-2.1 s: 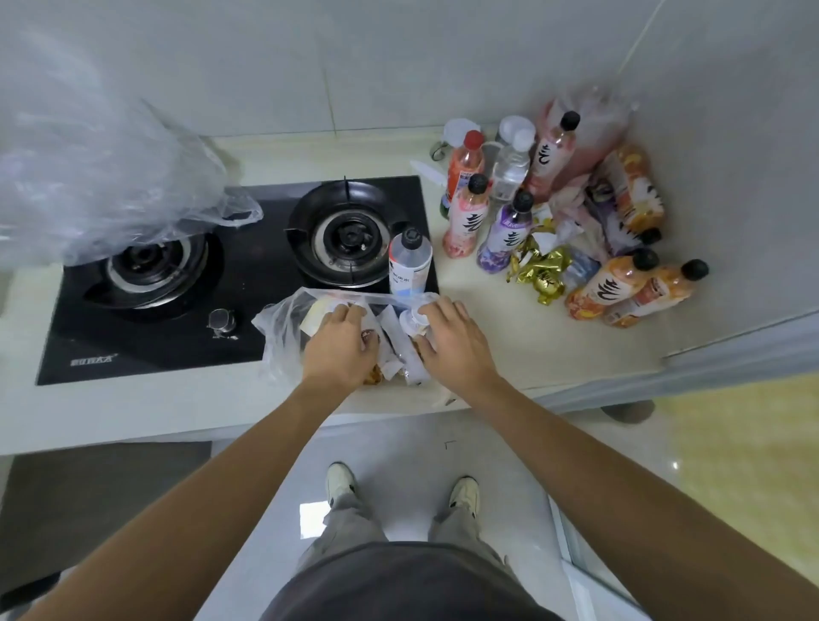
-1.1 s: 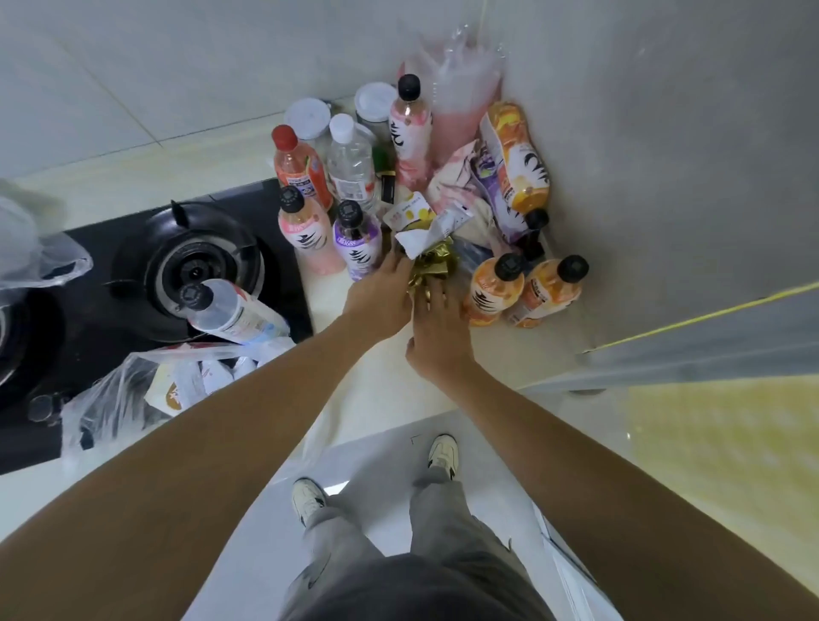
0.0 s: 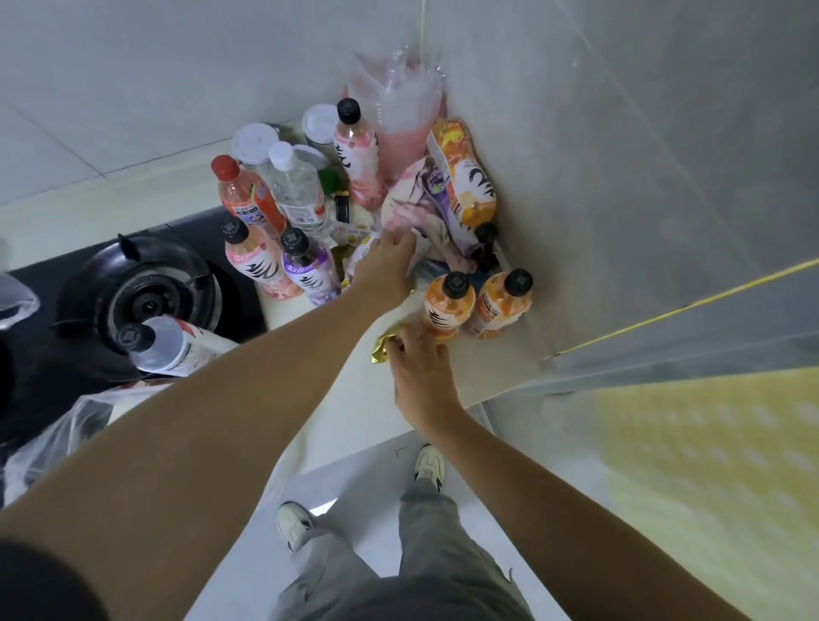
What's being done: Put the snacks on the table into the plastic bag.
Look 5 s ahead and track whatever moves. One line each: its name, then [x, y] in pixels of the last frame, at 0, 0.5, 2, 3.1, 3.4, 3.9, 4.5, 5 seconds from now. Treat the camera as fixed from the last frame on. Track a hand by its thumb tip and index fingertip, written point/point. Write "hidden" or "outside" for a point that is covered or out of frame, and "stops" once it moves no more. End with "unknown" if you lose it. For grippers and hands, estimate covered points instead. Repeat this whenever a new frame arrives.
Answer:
gold foil snack packet: [385, 346] [381, 359] [140, 442] [160, 439] stops
white snack packet: [416, 256] [358, 302] [117, 438] [115, 434] [115, 434] [115, 434] [115, 434] hidden
white and yellow snack pouch: hidden hidden [302, 353] [346, 294] [355, 283] [325, 345] [329, 366] [126, 420]
white and yellow snack pouch: hidden hidden [326, 357] [376, 312] [386, 304] [381, 361] [373, 366] [184, 405]
left hand: [405, 281]/[405, 249] [350, 348]/[344, 319] [101, 476]/[94, 441] [366, 329]/[369, 279] [361, 329]/[367, 294] [330, 390]/[334, 363] [326, 394]/[319, 367] [137, 455]/[106, 429]
right hand: [409, 388]/[399, 357] [402, 382]/[392, 363] [140, 467]/[137, 446] [372, 325]/[393, 291] [384, 361]/[384, 310] [398, 386]/[392, 363] [381, 390]/[390, 364] [182, 438]/[212, 405]

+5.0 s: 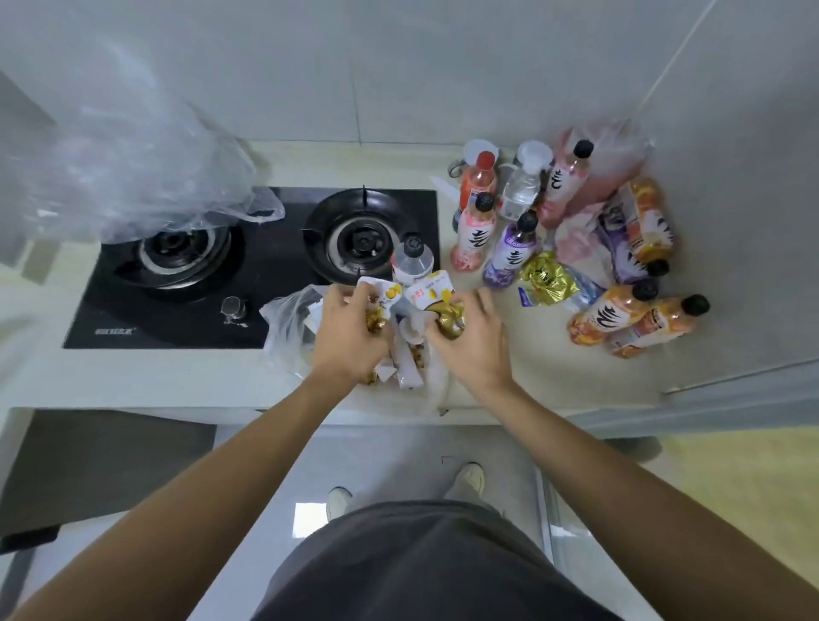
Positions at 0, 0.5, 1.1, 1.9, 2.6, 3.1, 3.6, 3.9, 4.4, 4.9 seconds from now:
gold foil snack packet: [548, 277] [548, 277] [548, 277] [534, 264] [520, 312] [534, 316] [522, 329] [525, 335] [529, 346] [500, 338]
white and yellow snack pouch: [379, 301] [332, 318] [310, 332] stops
white and yellow snack pouch: [436, 301] [385, 327] [408, 336] [408, 336] [408, 336] [408, 336] [408, 336] [408, 336] [408, 336] hidden
small blue-labelled snack packet: [527, 296] [527, 296] [527, 296] [523, 299] [482, 328] [477, 326] [476, 331] [478, 338] [481, 346] [434, 323]
white and yellow snack pouch: [553, 232] [553, 232] [553, 232] [553, 232] [553, 232] [540, 235] [542, 277] [551, 282] [543, 300] [543, 300]
left hand: [388, 325]/[376, 299] [326, 339]/[315, 323] [406, 315]/[405, 292] [520, 314]/[536, 283] [476, 349]/[484, 330] [478, 342]/[485, 311] [475, 351]/[481, 322] [474, 356]/[484, 326] [473, 357]/[486, 337] [425, 335]/[438, 311]
right hand: [429, 322]/[451, 309] [373, 342]/[401, 336] [464, 324]/[465, 327] [538, 299]/[545, 257] [521, 334]/[532, 302] [517, 275]/[520, 238] [521, 306]/[530, 290] [528, 309]/[536, 289] [527, 375]/[536, 338] [489, 356]/[508, 337]

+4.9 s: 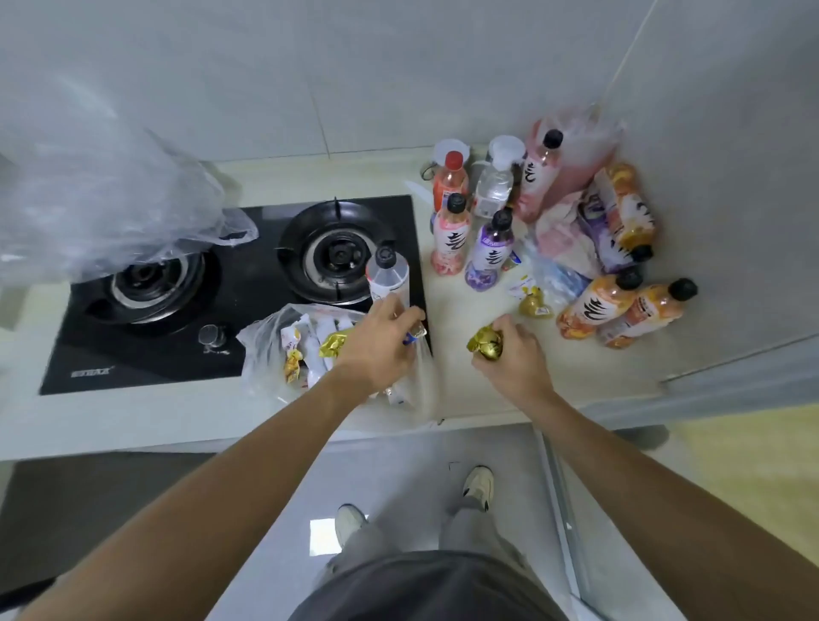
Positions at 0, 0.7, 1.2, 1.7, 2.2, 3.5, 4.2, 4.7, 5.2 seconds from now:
translucent plastic bag with red logo: [333, 365] [333, 365] [326, 358] [339, 362] [327, 372] [329, 325] [395, 338] [394, 357] [394, 358]
gold foil snack packet: [485, 342] [329, 343] [335, 347] [335, 347] hidden hidden hidden hidden hidden
small blue-labelled snack packet: [415, 333] [299, 354] [304, 349] [304, 349] hidden hidden hidden hidden hidden
left hand: [406, 347]/[417, 321] [294, 368]/[298, 344] [284, 362]/[290, 328] [256, 347]/[262, 362] [216, 243]/[215, 275] [220, 183]/[229, 172] [268, 205]/[272, 180] [322, 300]/[306, 277] [311, 308]/[267, 307]
right hand: [475, 362]/[493, 340] [331, 355]/[354, 324] [354, 352]/[361, 329] [397, 328]/[397, 340] [402, 232]/[402, 259] [422, 187]/[428, 215] [511, 172]/[515, 203] [470, 315]/[475, 279] [471, 322]/[484, 309]

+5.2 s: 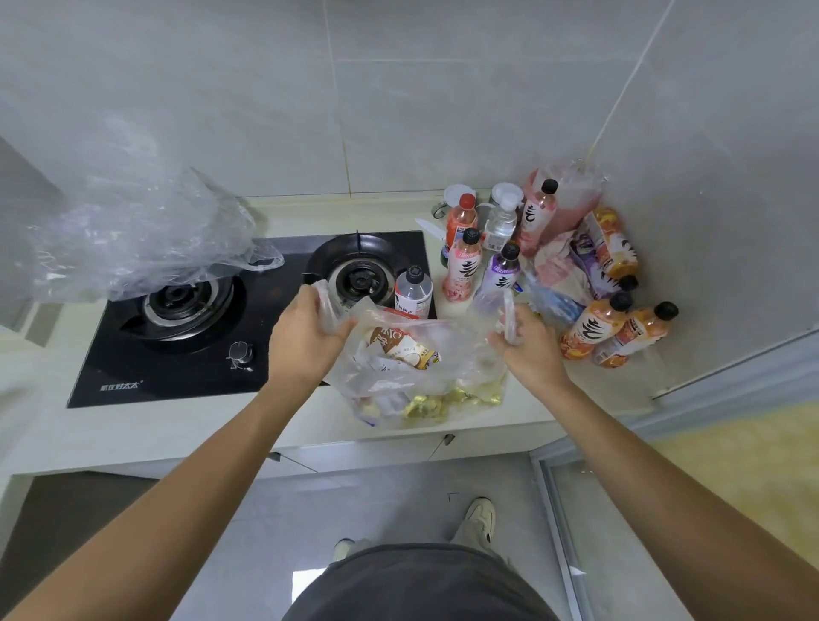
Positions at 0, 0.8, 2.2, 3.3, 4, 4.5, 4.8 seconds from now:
translucent plastic bag with red logo: [420, 369] [399, 367] stops
white and yellow snack pouch: hidden [530, 321] [514, 355] [499, 359] [507, 332] [465, 315] [412, 328]
small blue-labelled snack packet: hidden [545, 272] [531, 265] hidden hidden [540, 293] [481, 313]
black stick snack packet: hidden [516, 250] [516, 250] [516, 303] [531, 292] [520, 292] [462, 307]
left hand: [357, 318]/[320, 315] [543, 287]/[527, 266] [520, 340]/[517, 324] [505, 360]/[509, 335] [514, 338]/[511, 312] [475, 332]/[467, 305] [418, 350]/[408, 327]
right hand: [490, 335]/[501, 324] [543, 326]/[543, 319] [520, 308]/[525, 275] [526, 314]/[518, 304] [545, 298]/[536, 292] [522, 304]/[522, 293] [466, 317]/[466, 311]

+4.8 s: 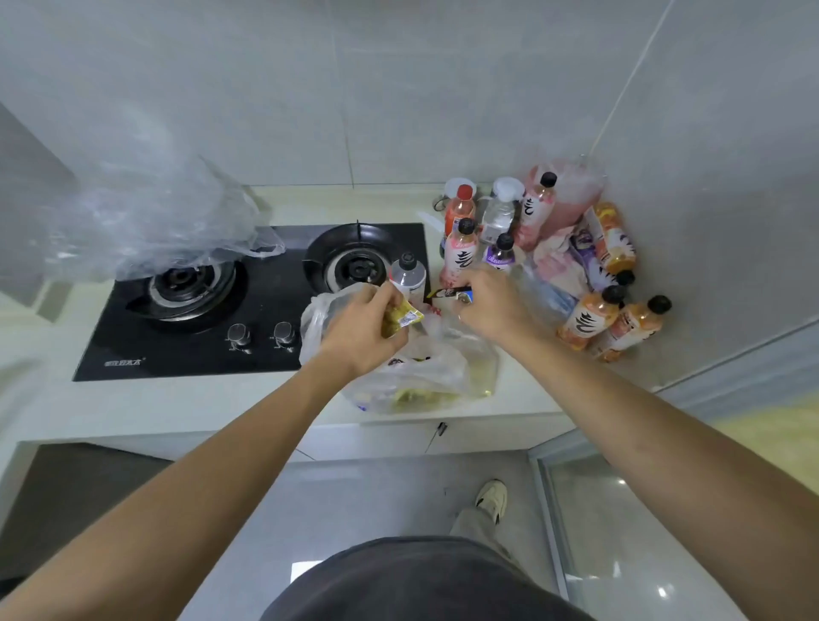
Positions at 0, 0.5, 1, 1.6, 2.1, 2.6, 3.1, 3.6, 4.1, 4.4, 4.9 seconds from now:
translucent plastic bag with red logo: [403, 365] [403, 365] [380, 361] [392, 361] [393, 359] [396, 363] [394, 358] [392, 360] [400, 356] [410, 363] [420, 347]
white and yellow snack pouch: [402, 314] [343, 342] [348, 352] [359, 355] [371, 355] [381, 354] [386, 354] [386, 354] hidden hidden hidden
small blue-labelled snack packet: [465, 297] [373, 319] [401, 373] [393, 374] [393, 354] [404, 317] hidden hidden hidden hidden hidden
black stick snack packet: [449, 292] [363, 316] [380, 365] [383, 363] [390, 339] [397, 339] [408, 340] [410, 350] [404, 363] hidden hidden
left hand: [404, 334]/[396, 310] [344, 359]/[329, 336] [346, 368]/[341, 327] [348, 370]/[359, 312] [361, 366]/[374, 305] [378, 370]/[384, 320] [355, 342]/[370, 311] [324, 328]/[315, 344] [353, 246]/[358, 280] [415, 264]/[420, 278] [392, 242]/[405, 256]
right hand: [454, 303]/[454, 297] [367, 327]/[369, 315] [395, 371]/[403, 370] [384, 372]/[385, 374] [394, 347]/[397, 349] [400, 330]/[407, 321] [400, 353]/[413, 341] [434, 347]/[448, 355] [449, 251]/[456, 278] [446, 243]/[447, 257] [477, 216]/[466, 234]

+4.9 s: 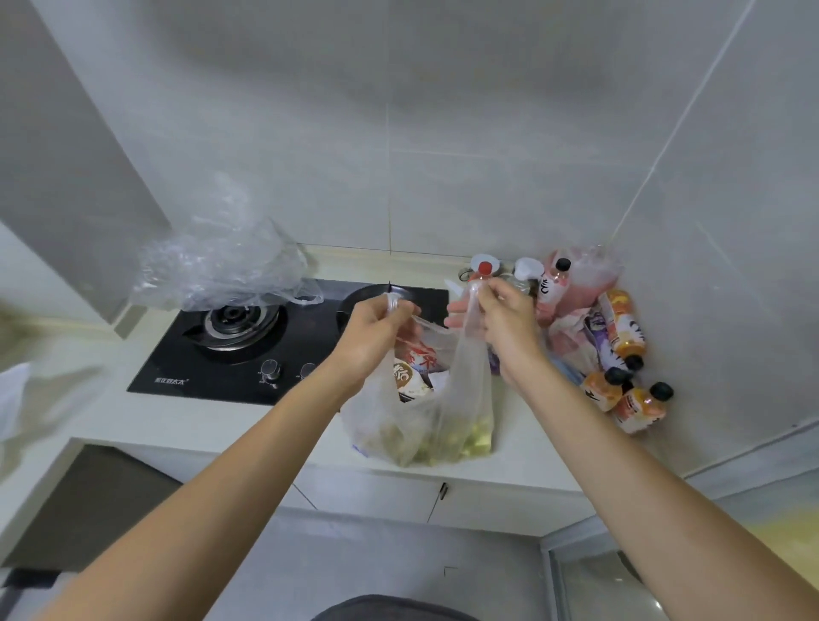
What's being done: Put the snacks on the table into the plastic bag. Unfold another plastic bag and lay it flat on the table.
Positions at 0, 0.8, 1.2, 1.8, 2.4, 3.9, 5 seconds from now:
translucent plastic bag with red logo: [422, 397] [278, 302] [269, 222] [322, 216] [320, 220] hidden hidden
white plastic bag with green print: [10, 399] [10, 399] hidden hidden hidden outside outside
left hand: [408, 304]/[417, 317] [260, 137]/[274, 151] [264, 89]/[272, 105] [298, 156]/[299, 152] [273, 169]/[271, 157] outside outside
right hand: [481, 291]/[472, 304] [329, 156]/[319, 143] [321, 108]/[312, 99] [356, 149]/[354, 142] [322, 173]/[326, 165] outside/[24, 356] outside

